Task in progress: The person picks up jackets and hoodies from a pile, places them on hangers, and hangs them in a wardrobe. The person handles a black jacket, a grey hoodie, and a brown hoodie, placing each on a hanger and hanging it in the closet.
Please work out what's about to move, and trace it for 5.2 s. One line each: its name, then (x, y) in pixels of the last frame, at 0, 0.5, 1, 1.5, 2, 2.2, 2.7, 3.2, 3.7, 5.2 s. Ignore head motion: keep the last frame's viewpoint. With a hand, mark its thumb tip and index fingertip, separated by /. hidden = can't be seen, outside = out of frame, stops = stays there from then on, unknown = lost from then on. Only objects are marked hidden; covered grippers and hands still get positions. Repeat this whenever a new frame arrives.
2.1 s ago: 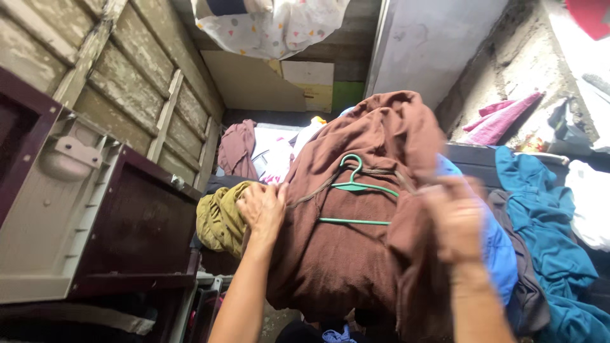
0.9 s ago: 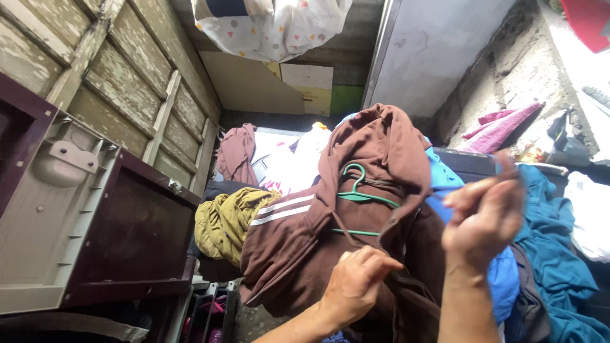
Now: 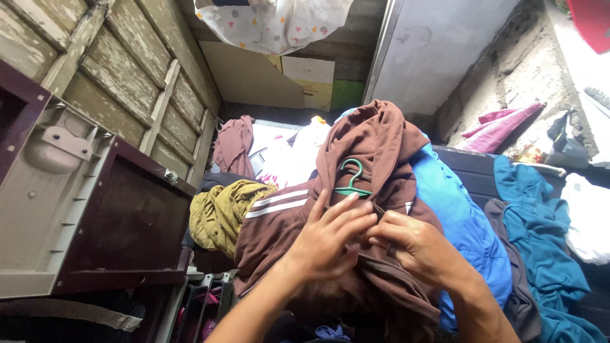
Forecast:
brown hoodie with white stripes: (348, 217) (356, 217) (356, 227) (348, 226) (350, 221) (349, 221) (344, 227) stops
left hand: (351, 247)/(363, 223) (344, 196)/(359, 182) (242, 235)/(245, 230) (324, 211)/(325, 198) (310, 153)/(311, 152) (298, 167)/(299, 155) (289, 226)/(287, 221) (251, 226)/(251, 228) (332, 222)/(321, 198) (311, 181)/(318, 188)
right hand: (389, 248)/(370, 236) (372, 243)/(361, 227) (461, 253)/(459, 250) (369, 212)/(373, 201) (353, 229)/(360, 226) (353, 226)/(358, 211) (353, 240)/(356, 234) (423, 230)/(426, 229) (339, 192)/(348, 189) (382, 188)/(371, 200)

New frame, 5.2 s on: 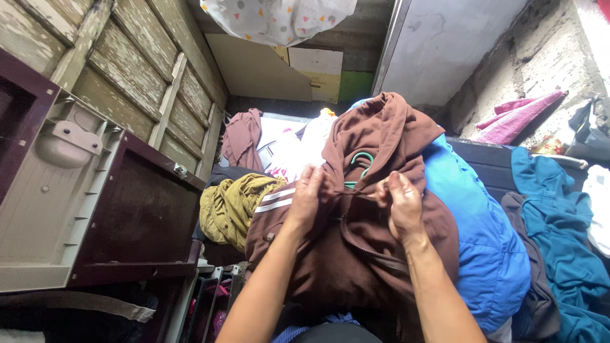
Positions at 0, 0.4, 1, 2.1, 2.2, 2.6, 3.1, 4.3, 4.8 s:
brown hoodie with white stripes: (355, 217) (356, 221) (352, 218) (344, 202) (339, 200) (341, 244) outside outside hidden
green plastic hanger: (353, 181) (353, 181) (353, 181) (341, 150) (336, 148) (313, 248) hidden hidden hidden
left hand: (320, 169)/(327, 176) (350, 198)/(346, 186) (342, 192)/(345, 183) (327, 203)/(314, 177) (325, 205)/(312, 175) (328, 232)/(302, 213) outside outside outside
right hand: (393, 174)/(382, 187) (357, 204)/(353, 188) (353, 203)/(347, 196) (362, 150)/(366, 148) (363, 150)/(368, 148) (390, 205)/(409, 202) outside outside unknown

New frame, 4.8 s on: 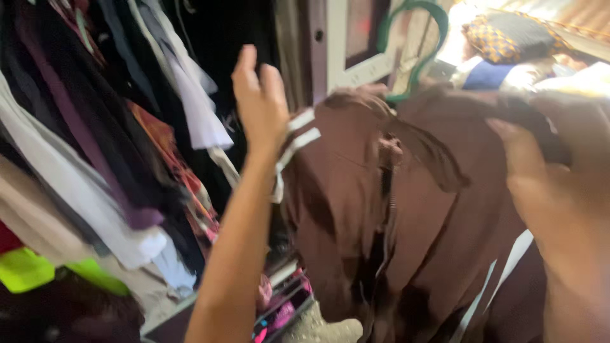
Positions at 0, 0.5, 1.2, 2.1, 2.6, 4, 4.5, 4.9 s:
brown hoodie with white stripes: (424, 219) (334, 24) (334, 17) (316, 33) (398, 221) stops
left hand: (267, 72)/(249, 55) outside (308, 56)/(301, 45) (279, 87)/(259, 81) (461, 259)/(450, 220) outside outside outside
right hand: (503, 132)/(521, 120) outside outside (310, 111)/(310, 82) (416, 261)/(423, 246) outside outside outside

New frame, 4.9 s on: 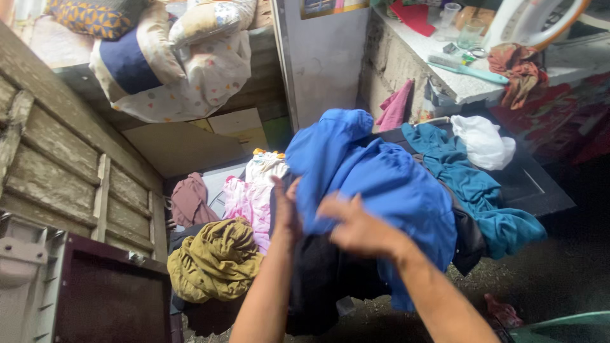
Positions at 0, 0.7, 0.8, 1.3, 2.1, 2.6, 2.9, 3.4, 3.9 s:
bright blue jacket with grey lining: (376, 195) (351, 215) (354, 221) (363, 240) (333, 251) (308, 276) (346, 275) (414, 293) (393, 276)
navy blue hoodie: hidden (423, 222) (423, 222) (421, 215) (452, 208) stops
left hand: (283, 180)/(307, 178) (311, 176)/(308, 172) (329, 202)/(305, 180) (320, 217)/(309, 203) (281, 249)/(242, 216) (212, 277)/(224, 263) (287, 268)/(285, 243) (375, 242)/(381, 213) (388, 225)/(378, 209)
right hand: (331, 232)/(321, 216) (342, 271)/(340, 270) (358, 286)/(351, 285) (412, 196)/(427, 178) (337, 211)/(323, 186) (328, 190)/(325, 183) (313, 308)/(316, 280) (447, 263)/(421, 231) (421, 243)/(399, 235)

